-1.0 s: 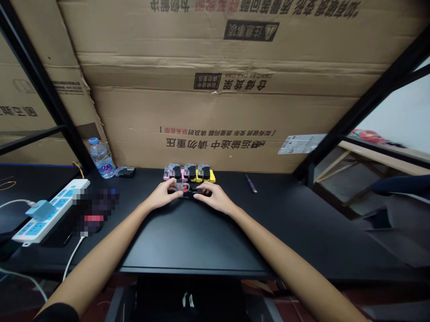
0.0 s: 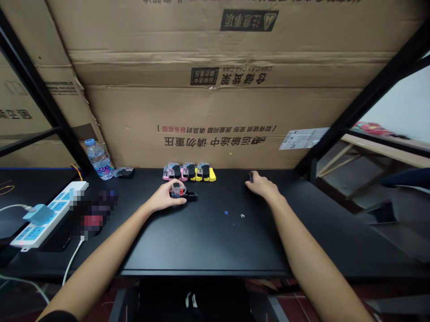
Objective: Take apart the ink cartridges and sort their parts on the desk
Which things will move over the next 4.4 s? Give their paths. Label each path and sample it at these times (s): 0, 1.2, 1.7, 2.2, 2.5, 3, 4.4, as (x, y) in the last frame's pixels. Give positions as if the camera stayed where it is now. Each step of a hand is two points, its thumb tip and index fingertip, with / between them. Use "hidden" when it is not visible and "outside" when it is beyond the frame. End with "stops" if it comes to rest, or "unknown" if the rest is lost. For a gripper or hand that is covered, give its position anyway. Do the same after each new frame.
purple screwdriver with gold end: (251, 176) (198, 181) stops
black cartridge cover: (191, 195) (193, 201) (193, 202) (194, 204) (193, 203) (192, 200) (191, 195)
left hand: (187, 201)/(184, 189) (190, 206)/(188, 195) (190, 206)/(190, 197) (190, 206)/(189, 197) (190, 206)/(189, 197) (190, 205)/(189, 196) (189, 203)/(189, 193)
right hand: (245, 180)/(249, 174) (198, 178)/(196, 182) (197, 181)/(193, 184) (197, 181)/(191, 184) (198, 181)/(193, 185) (195, 181)/(194, 184) (198, 184)/(195, 186)

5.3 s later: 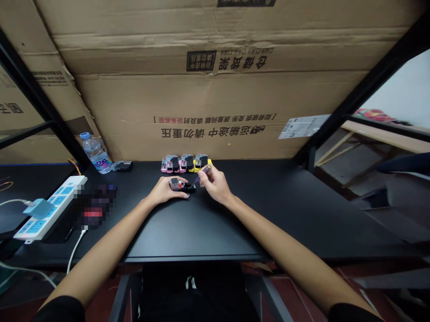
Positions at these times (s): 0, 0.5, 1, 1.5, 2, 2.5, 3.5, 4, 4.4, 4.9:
purple screwdriver with gold end: (202, 174) (205, 173) (203, 170) (199, 179) (212, 167) (198, 180) (201, 182) (200, 180) (206, 176) (219, 173)
black cartridge cover: (189, 188) (188, 183) (185, 181) (185, 182) (188, 184) (192, 180) (197, 183) (196, 181) (198, 180) (214, 178)
left hand: (189, 196)/(187, 184) (186, 191)/(184, 179) (182, 186)/(180, 178) (182, 188)/(180, 176) (182, 189)/(181, 173) (186, 186)/(184, 177) (186, 189)/(182, 184) (185, 189)/(182, 183) (183, 182)/(179, 177) (183, 186)/(180, 172)
right hand: (199, 172)/(202, 177) (206, 167)/(207, 173) (201, 171)/(202, 173) (195, 179)/(196, 183) (206, 168)/(210, 175) (192, 184)/(193, 184) (194, 182)/(192, 185) (194, 181)/(193, 183) (201, 178)/(201, 180) (220, 177)/(220, 178)

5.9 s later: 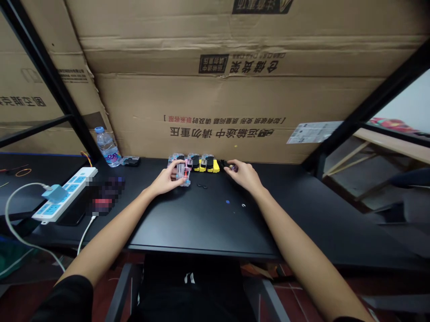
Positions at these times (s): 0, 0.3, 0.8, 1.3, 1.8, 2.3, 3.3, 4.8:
purple screwdriver with gold end: (231, 167) (229, 169) (214, 171) (215, 168) (218, 169) (207, 183) (214, 169) (208, 175)
clear ink cartridge body with red plug: (181, 174) (163, 159) (156, 164) (156, 163) (152, 162) (148, 161) stops
clear ink cartridge body with red plug: (204, 161) (204, 161) (204, 161) (206, 154) (203, 163) (184, 181) (182, 181) (185, 183)
black cartridge cover: (210, 163) (210, 163) (210, 163) (212, 156) (212, 164) (197, 183) (195, 188) (197, 189)
left hand: (187, 179)/(187, 163) (167, 158)/(158, 143) (159, 165)/(153, 154) (161, 166)/(163, 163) (160, 162)/(162, 154) (186, 179)/(184, 174) (192, 191)/(190, 182) (193, 194)/(194, 185)
right hand: (226, 168)/(227, 164) (225, 168)/(225, 165) (210, 171)/(209, 158) (215, 166)/(210, 155) (208, 168)/(206, 161) (199, 186)/(197, 181) (216, 157)/(207, 168) (204, 170)/(204, 176)

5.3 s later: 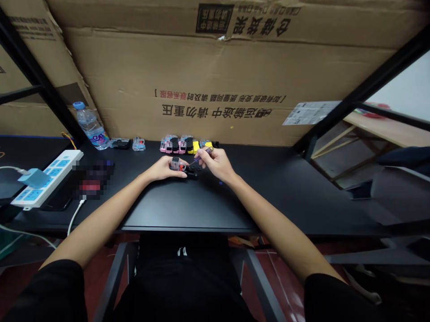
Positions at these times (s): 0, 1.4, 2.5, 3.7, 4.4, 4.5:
purple screwdriver with gold end: (201, 157) (207, 163) (204, 162) (205, 167) (204, 163) (204, 163)
left hand: (187, 177)/(188, 167) (189, 182)/(191, 172) (188, 181)/(190, 173) (188, 180)/(189, 171) (182, 170)/(187, 163) (183, 170)/(187, 163)
right hand: (198, 149)/(196, 159) (209, 153)/(201, 163) (200, 154)/(196, 163) (202, 158)/(198, 169) (202, 157)/(197, 163) (202, 158)/(197, 164)

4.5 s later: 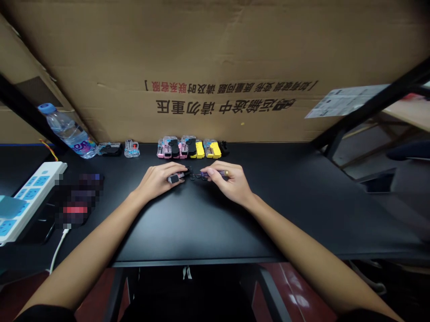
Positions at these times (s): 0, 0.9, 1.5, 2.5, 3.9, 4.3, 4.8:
purple screwdriver with gold end: (210, 174) (223, 166) (212, 177) (211, 176) (222, 170) (238, 159) (250, 154)
clear ink cartridge body with red plug: (175, 179) (168, 160) (183, 167) (183, 170) (172, 163) stops
black cartridge cover: (187, 174) (187, 167) (199, 174) (198, 172) (206, 172) (229, 164) (237, 164)
left hand: (184, 180)/(188, 170) (180, 168)/(174, 151) (188, 175)/(186, 166) (183, 177)/(184, 168) (174, 169)/(169, 157) stops
right hand: (207, 169)/(200, 174) (222, 154)/(216, 168) (197, 179)/(196, 170) (199, 178)/(196, 177) (212, 169)/(210, 171) (235, 163)/(230, 159) (248, 159)/(240, 151)

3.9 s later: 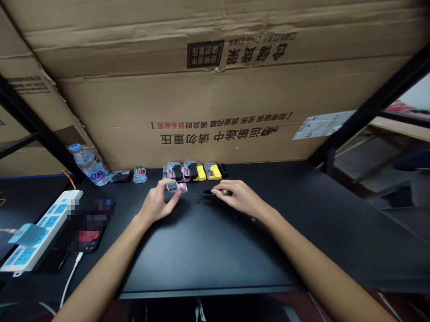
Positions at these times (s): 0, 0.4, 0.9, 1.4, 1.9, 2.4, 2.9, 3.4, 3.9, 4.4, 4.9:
purple screwdriver with gold end: (223, 191) (238, 180) (250, 175) (251, 175) (242, 173) (239, 172) (224, 180) (224, 180) (204, 180) (197, 179) (217, 190)
clear ink cartridge body with red plug: (176, 187) (173, 188) (175, 187) (174, 187) (153, 173) (153, 177) (153, 177) (152, 179) (151, 176) stops
black cartridge cover: (209, 194) (230, 185) (238, 185) (236, 185) (231, 170) (227, 171) stops
clear ink cartridge with black cover: (190, 170) (190, 170) (190, 170) (190, 170) (190, 170) (190, 170) (190, 170) (190, 170) (190, 170) (190, 168) (198, 177)
left hand: (178, 192)/(173, 182) (178, 192)/(172, 180) (177, 192)/(172, 180) (177, 191)/(172, 179) (160, 175)/(151, 162) (157, 177)/(149, 165) (155, 177)/(148, 165) (153, 178)/(152, 171) (155, 179)/(154, 173) (158, 180)/(154, 173) (158, 176)/(159, 167)
right hand: (214, 192)/(212, 193) (236, 184)/(231, 180) (248, 180)/(240, 172) (241, 176)/(240, 177) (236, 172)/(234, 166) (233, 170)/(229, 166) (219, 178)/(214, 175) (220, 179)/(213, 175) (198, 179)/(194, 165) (198, 176)/(192, 167) (211, 183)/(202, 173)

